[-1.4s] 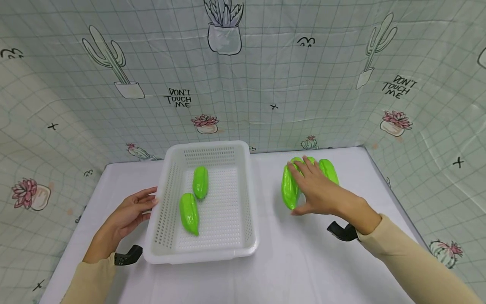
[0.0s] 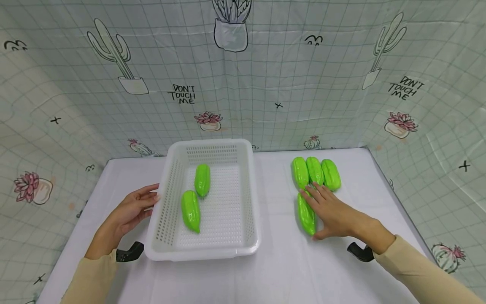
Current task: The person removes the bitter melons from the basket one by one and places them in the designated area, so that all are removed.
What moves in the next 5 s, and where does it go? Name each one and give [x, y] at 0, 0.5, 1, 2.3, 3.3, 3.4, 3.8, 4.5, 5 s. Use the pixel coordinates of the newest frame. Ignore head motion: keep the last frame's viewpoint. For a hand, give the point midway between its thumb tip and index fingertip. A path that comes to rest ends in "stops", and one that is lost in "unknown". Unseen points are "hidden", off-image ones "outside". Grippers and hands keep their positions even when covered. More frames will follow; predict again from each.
green bitter melon: [306, 214] [305, 213] [305, 213] [295, 207] stops
green bitter melon: [202, 181] [202, 181] [202, 181] [202, 181] [202, 181] [202, 181] [200, 181] [203, 179] [227, 170]
right hand: [307, 214] [307, 214] [306, 213] [259, 179] [204, 178] [203, 179] [202, 179] [205, 179] [229, 172]

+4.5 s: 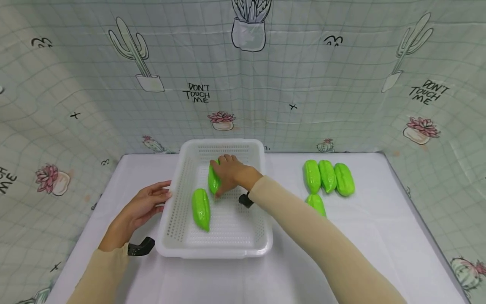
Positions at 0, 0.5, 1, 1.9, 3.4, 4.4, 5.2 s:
green bitter melon: [214, 178] [239, 171] [294, 174] [339, 207] [341, 213] stops
right hand: [216, 178] [241, 173] [295, 174] [338, 208] [325, 201] [223, 195] [201, 210]

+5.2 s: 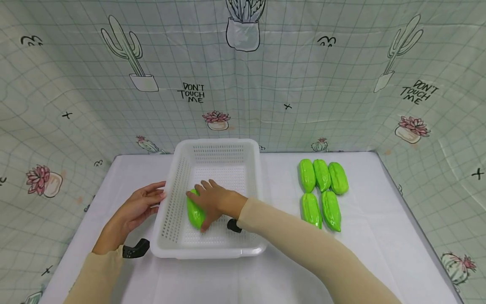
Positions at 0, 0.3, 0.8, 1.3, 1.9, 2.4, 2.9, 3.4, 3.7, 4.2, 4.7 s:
green bitter melon: [195, 210] [195, 210] [196, 209] [215, 191] [249, 179] [283, 180] [314, 185] [345, 194] [352, 204] [352, 214] [349, 215]

